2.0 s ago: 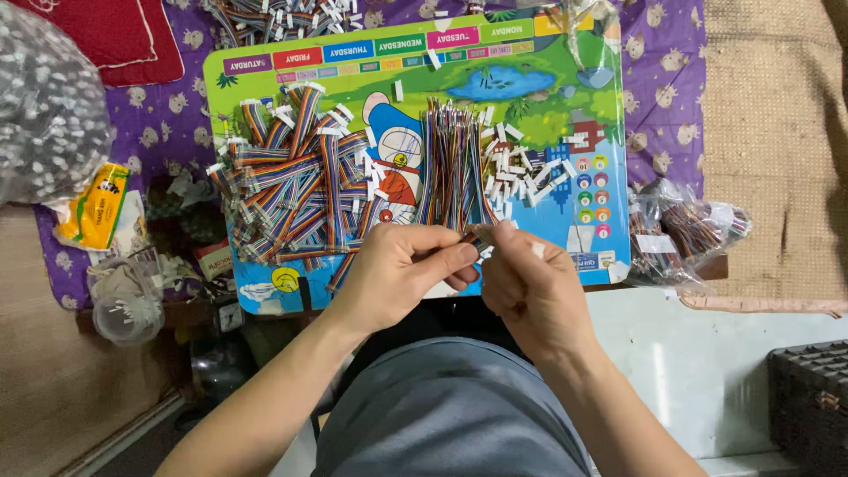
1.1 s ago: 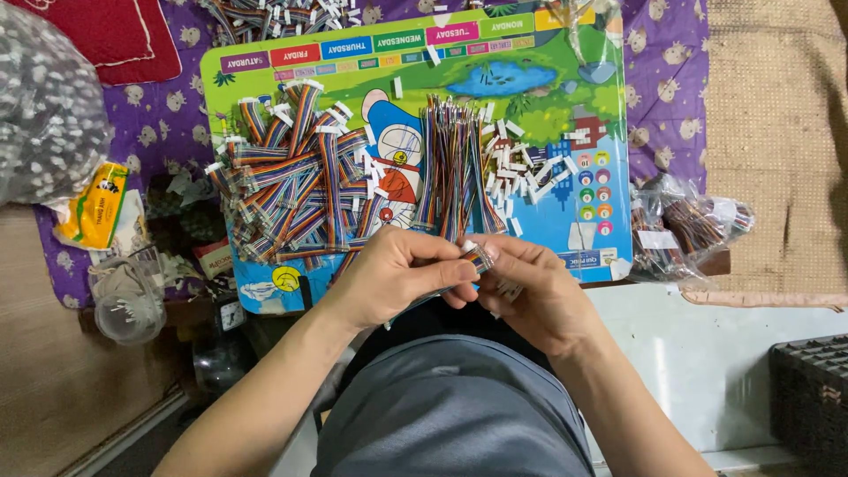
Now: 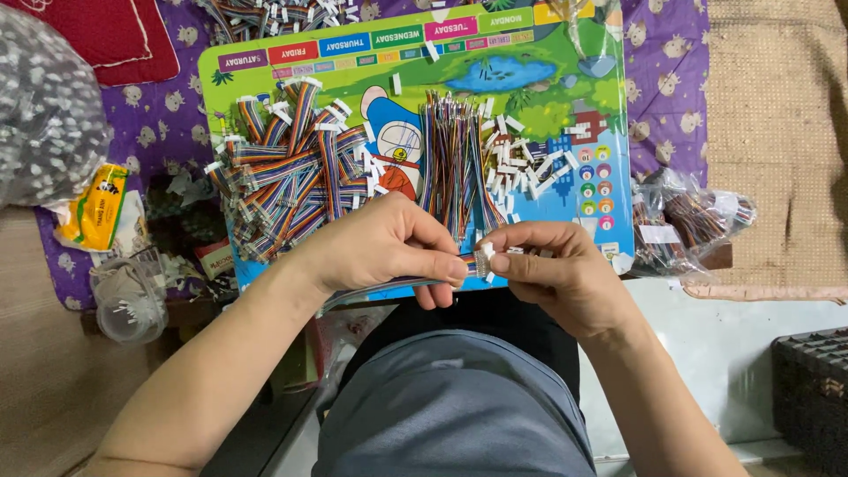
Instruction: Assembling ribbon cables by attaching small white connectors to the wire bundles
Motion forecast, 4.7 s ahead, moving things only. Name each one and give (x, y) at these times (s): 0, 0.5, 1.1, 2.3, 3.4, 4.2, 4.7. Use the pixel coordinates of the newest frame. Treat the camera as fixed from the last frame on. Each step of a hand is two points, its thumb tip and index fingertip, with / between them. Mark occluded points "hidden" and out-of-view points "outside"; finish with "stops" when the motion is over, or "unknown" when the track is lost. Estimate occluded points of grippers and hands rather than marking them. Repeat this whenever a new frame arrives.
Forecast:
rainbow ribbon cable: (400, 282) (400, 278) (402, 284) (403, 268) (412, 262) (412, 259) (407, 256)
left hand: (463, 279)/(462, 287) (459, 278)/(459, 288) (463, 288)/(460, 296) (455, 269)/(456, 282) (460, 229)/(471, 243) (470, 252)/(480, 268) (461, 253)/(468, 273)
right hand: (493, 265)/(489, 250) (490, 266)/(485, 249) (493, 273)/(490, 260) (481, 263)/(482, 252) (482, 255)/(482, 249) (489, 256)/(488, 245) (479, 256)/(479, 248)

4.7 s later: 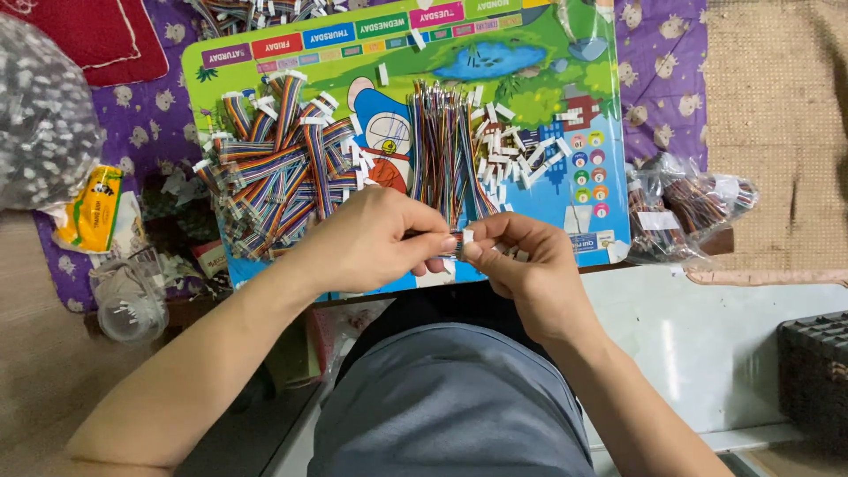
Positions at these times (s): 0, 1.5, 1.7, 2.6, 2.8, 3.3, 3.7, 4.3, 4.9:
rainbow ribbon cable: (391, 249) (385, 244) (390, 246) (382, 249) (307, 145) (328, 105) stops
rainbow ribbon cable: hidden hidden hidden hidden hidden (448, 177) (451, 158) (429, 179) (455, 286)
small white connector: (468, 242) (474, 234) (473, 236) (460, 243) (329, 94) (331, 47) stops
left hand: (444, 244)/(452, 264) (456, 247)/(462, 241) (456, 249)/(462, 242) (440, 231)/(434, 239) (319, 114)/(321, 109) (438, 222)/(433, 236) (469, 224)/(469, 229) (449, 176)/(466, 184) (500, 245)/(502, 252)
right hand: (464, 247)/(465, 239) (477, 245)/(472, 240) (472, 244)/(470, 236) (459, 249)/(461, 245) (504, 214)/(497, 230) (477, 238)/(470, 239) (463, 235)/(467, 253) (463, 264)/(475, 279) (495, 204)/(494, 244)

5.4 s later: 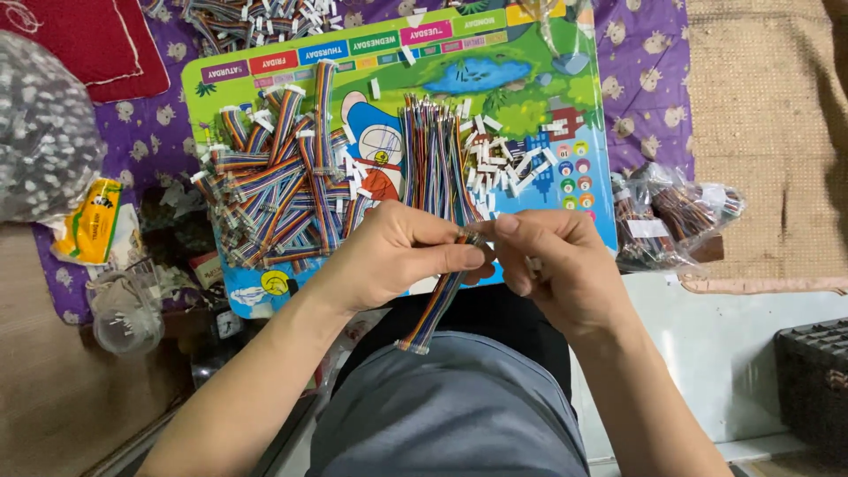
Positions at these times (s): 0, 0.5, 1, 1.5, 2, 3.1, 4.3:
rainbow ribbon cable: (441, 294) (441, 295) (428, 266) (415, 283) (395, 291) (390, 281) (392, 272)
small white connector: hidden hidden hidden (483, 250) (475, 258) (469, 267) (464, 256)
handful of white connectors: (535, 268) (529, 262) (524, 257) (515, 275) hidden (524, 269) hidden
left hand: (488, 254)/(481, 272) (488, 256)/(491, 263) (484, 234)/(485, 249) (467, 261)/(471, 279) (459, 287)/(456, 300) (439, 276)/(447, 285) (439, 245)/(439, 267)
right hand: (496, 214)/(502, 264) (492, 231)/(474, 227) (506, 196)/(485, 215) (486, 266)/(477, 237) (487, 266)/(475, 255) (469, 275)/(471, 268) (467, 262)/(465, 258)

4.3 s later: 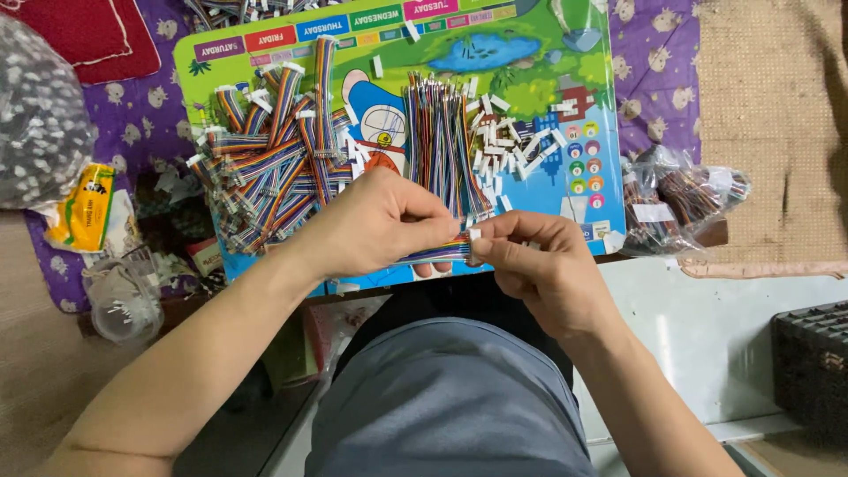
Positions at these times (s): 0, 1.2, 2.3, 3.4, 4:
left hand: (449, 229)/(449, 252) (453, 223)/(419, 255) (467, 235)/(440, 259) (460, 244)/(464, 267) (452, 238)/(456, 258)

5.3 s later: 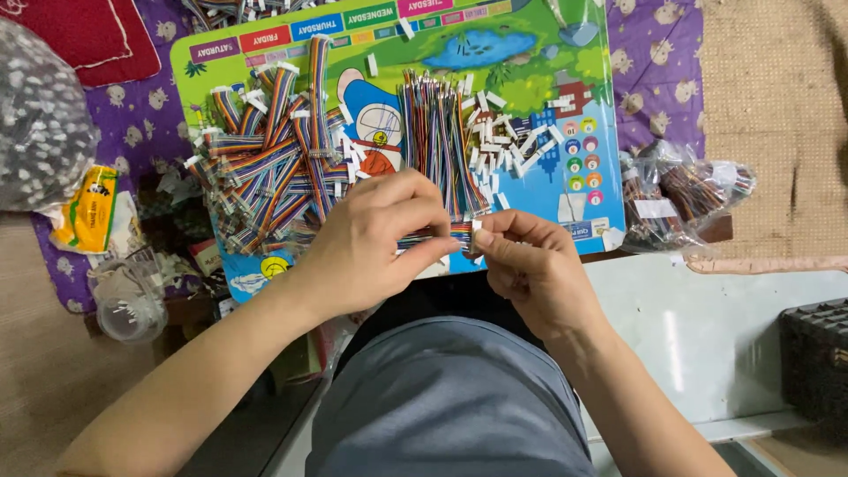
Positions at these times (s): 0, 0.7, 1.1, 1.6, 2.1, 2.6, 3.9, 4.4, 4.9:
rainbow ribbon cable: (391, 244) (378, 246) (393, 251) (284, 168) stops
rainbow ribbon cable: hidden hidden hidden hidden (457, 157) (464, 139) (420, 220) (440, 283) (432, 298)
small white connector: (476, 229) (468, 235) (468, 239) (338, 136) stops
left hand: (451, 240)/(441, 239) (456, 249)/(444, 251) (451, 258)/(441, 261) (337, 155)/(339, 158) (423, 210)/(428, 211) (484, 230)/(482, 240) (393, 138)/(418, 132) (472, 240)/(478, 249) (474, 265)/(483, 265)
right hand: (476, 234)/(472, 234) (469, 242)/(466, 237) (468, 242)/(468, 236) (506, 211)/(504, 212) (480, 199)/(484, 209) (477, 239)/(460, 241) (459, 312)/(454, 330) (459, 218)/(456, 219) (454, 229)/(455, 234)

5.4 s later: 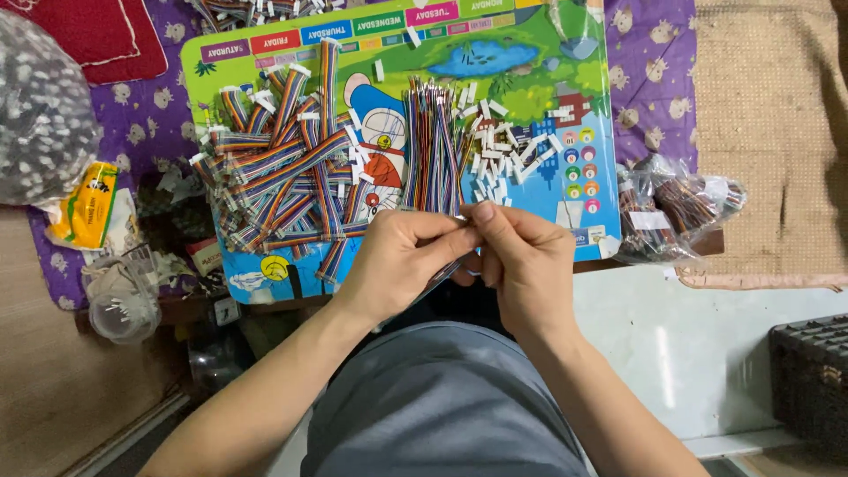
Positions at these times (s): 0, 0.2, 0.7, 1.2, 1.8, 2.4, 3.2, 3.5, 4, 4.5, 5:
rainbow ribbon cable: (431, 280) (428, 273) (426, 278) (419, 281) (418, 275) (421, 300) (317, 260) (312, 271) (341, 274) (363, 277) (366, 284)
small white connector: hidden hidden hidden hidden hidden hidden hidden hidden (396, 237) (425, 242) (448, 256)
left hand: (490, 239)/(490, 256) (481, 231)/(487, 248) (472, 240)/(479, 254) (471, 246)/(476, 256) (463, 244)/(467, 253) (480, 289)/(482, 296) (338, 226)/(342, 234) (336, 238)/(342, 247) (387, 248)/(389, 253) (422, 273)/(428, 280) (422, 282)/(426, 289)
right hand: (475, 202)/(460, 209) (492, 194)/(471, 230) (489, 209)/(474, 220) (475, 213)/(481, 265) (492, 248)/(474, 216) (484, 252)/(465, 227) (370, 235)/(382, 217) (375, 213)/(375, 198) (398, 250)/(395, 253) (436, 261)/(423, 251) (459, 271)/(443, 254)

